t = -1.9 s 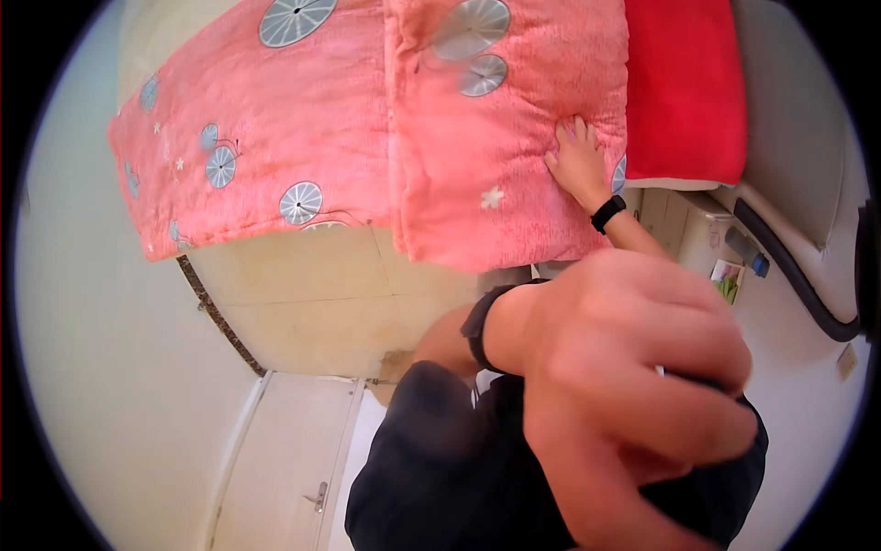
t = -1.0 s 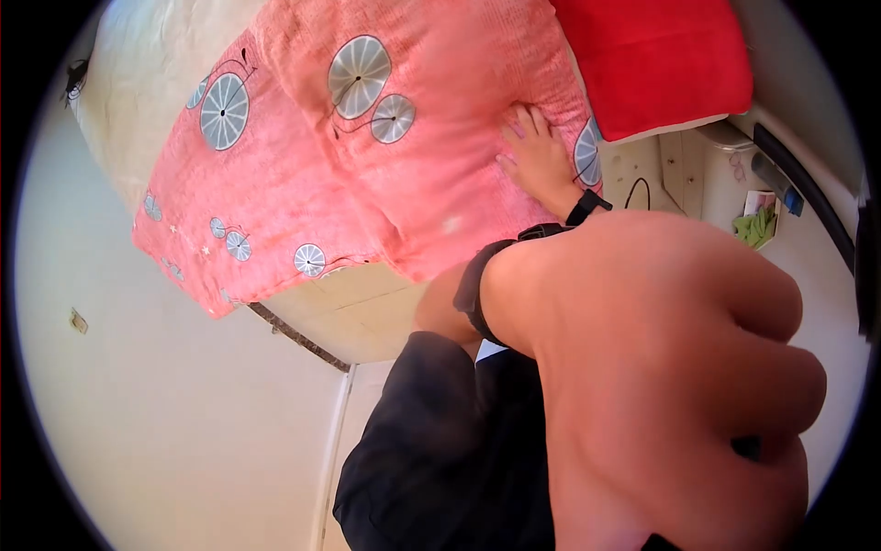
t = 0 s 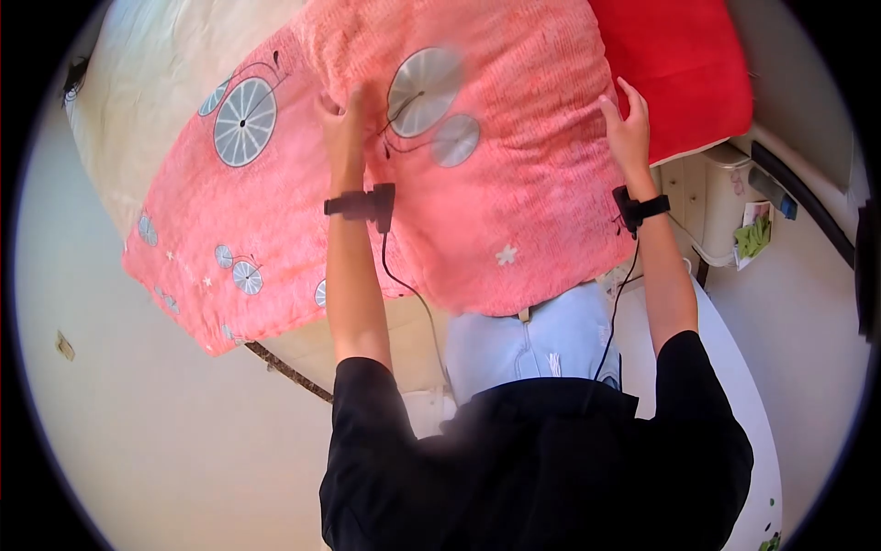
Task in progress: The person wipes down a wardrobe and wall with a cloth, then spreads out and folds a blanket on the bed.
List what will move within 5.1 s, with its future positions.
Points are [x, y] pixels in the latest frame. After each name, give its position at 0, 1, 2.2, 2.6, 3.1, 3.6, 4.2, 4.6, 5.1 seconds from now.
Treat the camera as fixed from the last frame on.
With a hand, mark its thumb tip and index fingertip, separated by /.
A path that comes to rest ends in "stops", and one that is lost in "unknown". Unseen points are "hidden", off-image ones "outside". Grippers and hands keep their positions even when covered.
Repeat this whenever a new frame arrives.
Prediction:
pink fleece blanket with bicycle pattern: [392, 152] [398, 147] [409, 152] [430, 146] [443, 157] [383, 164] [358, 185] stops
left hand: [353, 88]/[320, 92] [438, 206]/[436, 202] [450, 195]/[405, 173] [554, 175]/[514, 130] [604, 230]/[583, 174] [490, 165]/[490, 126] [351, 268]/[335, 243] [315, 300]/[292, 286] [275, 304]/[260, 288]
right hand: [602, 97]/[619, 80] [605, 106]/[596, 102] [604, 111]/[592, 111] [639, 154]/[632, 156] [719, 162]/[711, 154] [496, 196]/[515, 179] [401, 240]/[420, 212] [332, 289]/[329, 261] [288, 285]/[285, 263]

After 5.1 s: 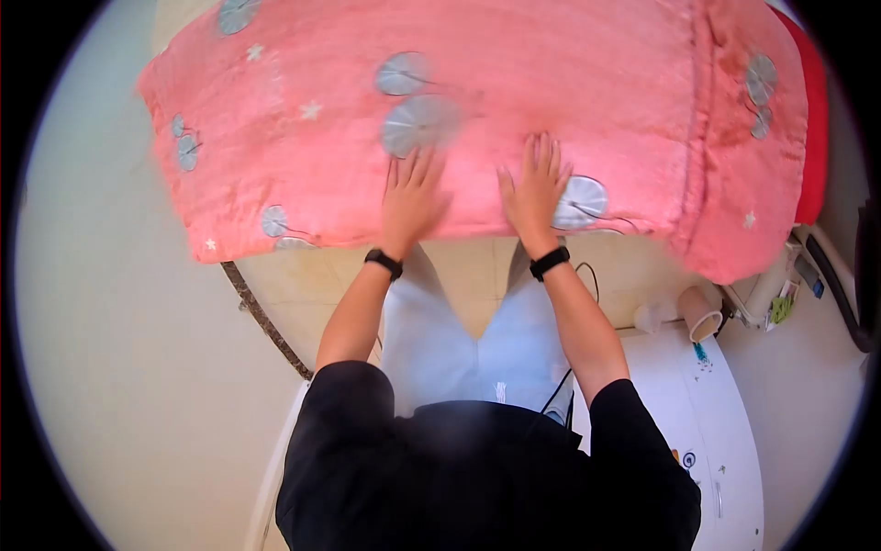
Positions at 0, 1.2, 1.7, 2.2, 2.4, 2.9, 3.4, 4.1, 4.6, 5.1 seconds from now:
pink fleece blanket with bicycle pattern: [475, 117] [397, 104] [391, 83] [398, 114] [376, 118] [386, 118] [455, 118] [452, 104] [478, 103] [487, 119]
left hand: [448, 191]/[441, 152] [173, 209]/[173, 201] [156, 200]/[163, 205] [166, 203]/[171, 203] [153, 223]/[156, 220] [221, 232]/[210, 225] [509, 167]/[496, 161] outside outside [526, 57]/outside
right hand: [503, 169]/[533, 136] [276, 232]/[274, 204] [230, 238]/[225, 216] [241, 235]/[231, 211] [249, 231]/[241, 210] [282, 247]/[278, 226] [495, 230]/[488, 220] [485, 257]/[487, 238] [572, 176]/[575, 164] [563, 179]/[567, 174]

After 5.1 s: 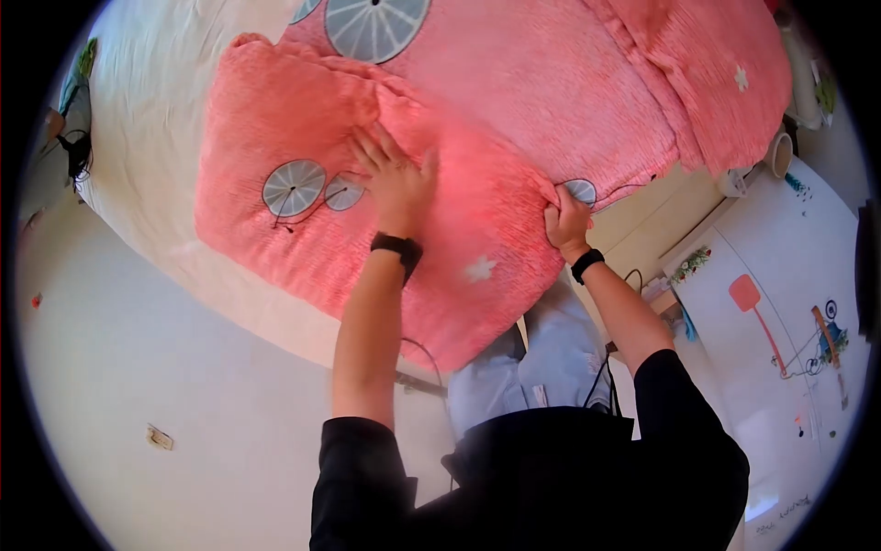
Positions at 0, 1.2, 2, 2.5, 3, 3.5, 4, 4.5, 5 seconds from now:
pink fleece blanket with bicycle pattern: [475, 138] [511, 127] [465, 126] [400, 152] [443, 106] [418, 28] outside outside [524, 24]
left hand: [434, 149]/[373, 122] [425, 138]/[362, 124] [509, 206]/[478, 199] [538, 249]/[509, 233] [484, 178]/[474, 166] [311, 0]/[281, 0] outside outside [414, 9]/[401, 2]
right hand: [551, 202]/[552, 192] [551, 204]/[547, 192] [467, 125]/[467, 105] [293, 93]/[307, 74] outside outside outside outside outside

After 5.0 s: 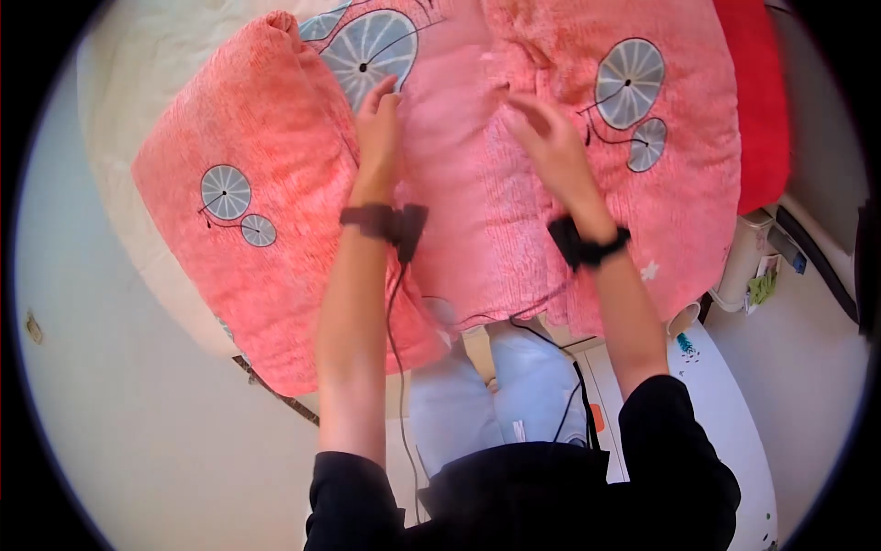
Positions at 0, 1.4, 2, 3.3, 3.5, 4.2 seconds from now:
pink fleece blanket with bicycle pattern: [454, 165] [454, 165] [447, 205] [440, 162] [456, 173] [452, 183]
left hand: [392, 93]/[390, 77] [433, 313]/[407, 308] [426, 307]/[421, 301] outside [346, 3]/outside [363, 38]/[359, 18]
right hand: [510, 119]/[508, 98] [568, 290]/[583, 285] [531, 293]/[548, 294] outside outside [426, 2]/outside

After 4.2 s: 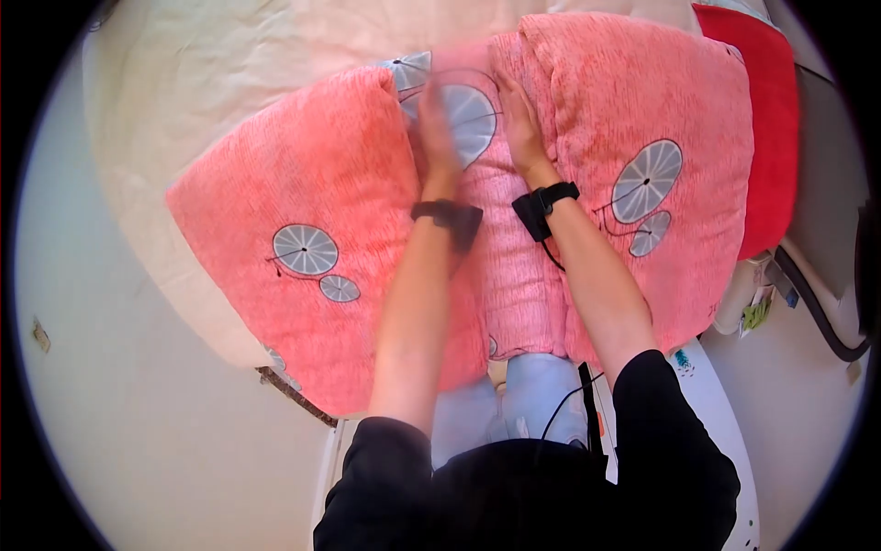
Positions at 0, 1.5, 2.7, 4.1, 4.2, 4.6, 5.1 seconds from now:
pink fleece blanket with bicycle pattern: [489, 207] [489, 207] [490, 197] [433, 237] [415, 237] [384, 257] [382, 242]
left hand: [442, 108]/[432, 77] [500, 261]/[496, 236] [584, 342]/[565, 319] [484, 457]/[474, 438] [435, 460]/[430, 444] [251, 437]/[258, 422] [295, 419]/[285, 397]
right hand: [513, 88]/[496, 66] [524, 270]/[515, 239] [730, 281]/[734, 268] [464, 501]/[476, 492] [419, 522]/[414, 518] outside [377, 441]/[358, 423]

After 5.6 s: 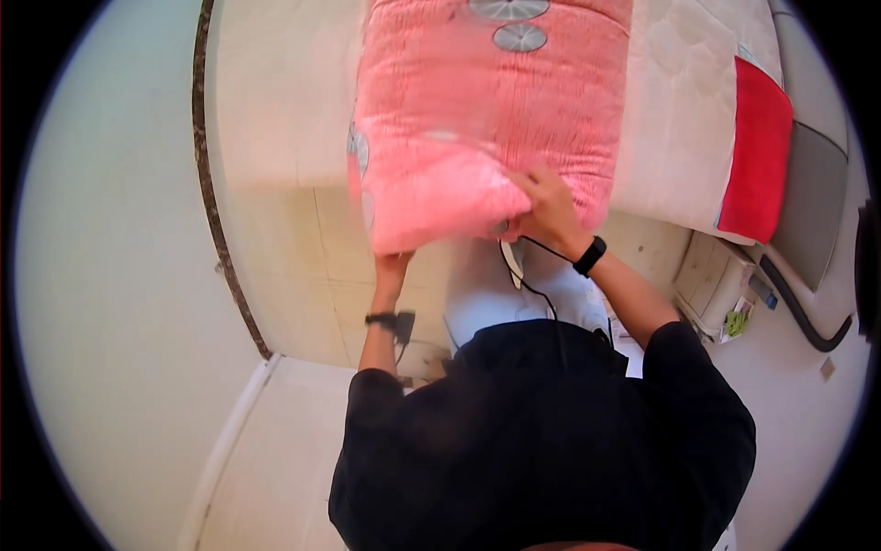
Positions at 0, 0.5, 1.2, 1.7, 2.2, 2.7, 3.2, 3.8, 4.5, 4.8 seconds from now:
pink fleece blanket with bicycle pattern: [489, 103] [429, 127] [425, 124] [480, 136] [508, 155] [463, 138] [384, 169] [403, 94] [488, 47] [465, 51]
left hand: [414, 243]/[397, 221] [368, 180]/[371, 166] [507, 187]/[510, 185] [533, 217]/[532, 208] [551, 194]/[549, 184] [502, 205]/[502, 198] [362, 186]/[341, 183] [327, 184]/[324, 169] [368, 67]/[353, 57] [348, 45]/[361, 67]
right hand: [518, 213]/[507, 173] [387, 158]/[370, 128] [391, 182]/[386, 162] [493, 222]/[478, 171] [510, 206]/[509, 192] [490, 223]/[477, 186] [435, 210]/[410, 166] [413, 202]/[398, 159] [595, 100]/[631, 84] [592, 64]/[600, 61]

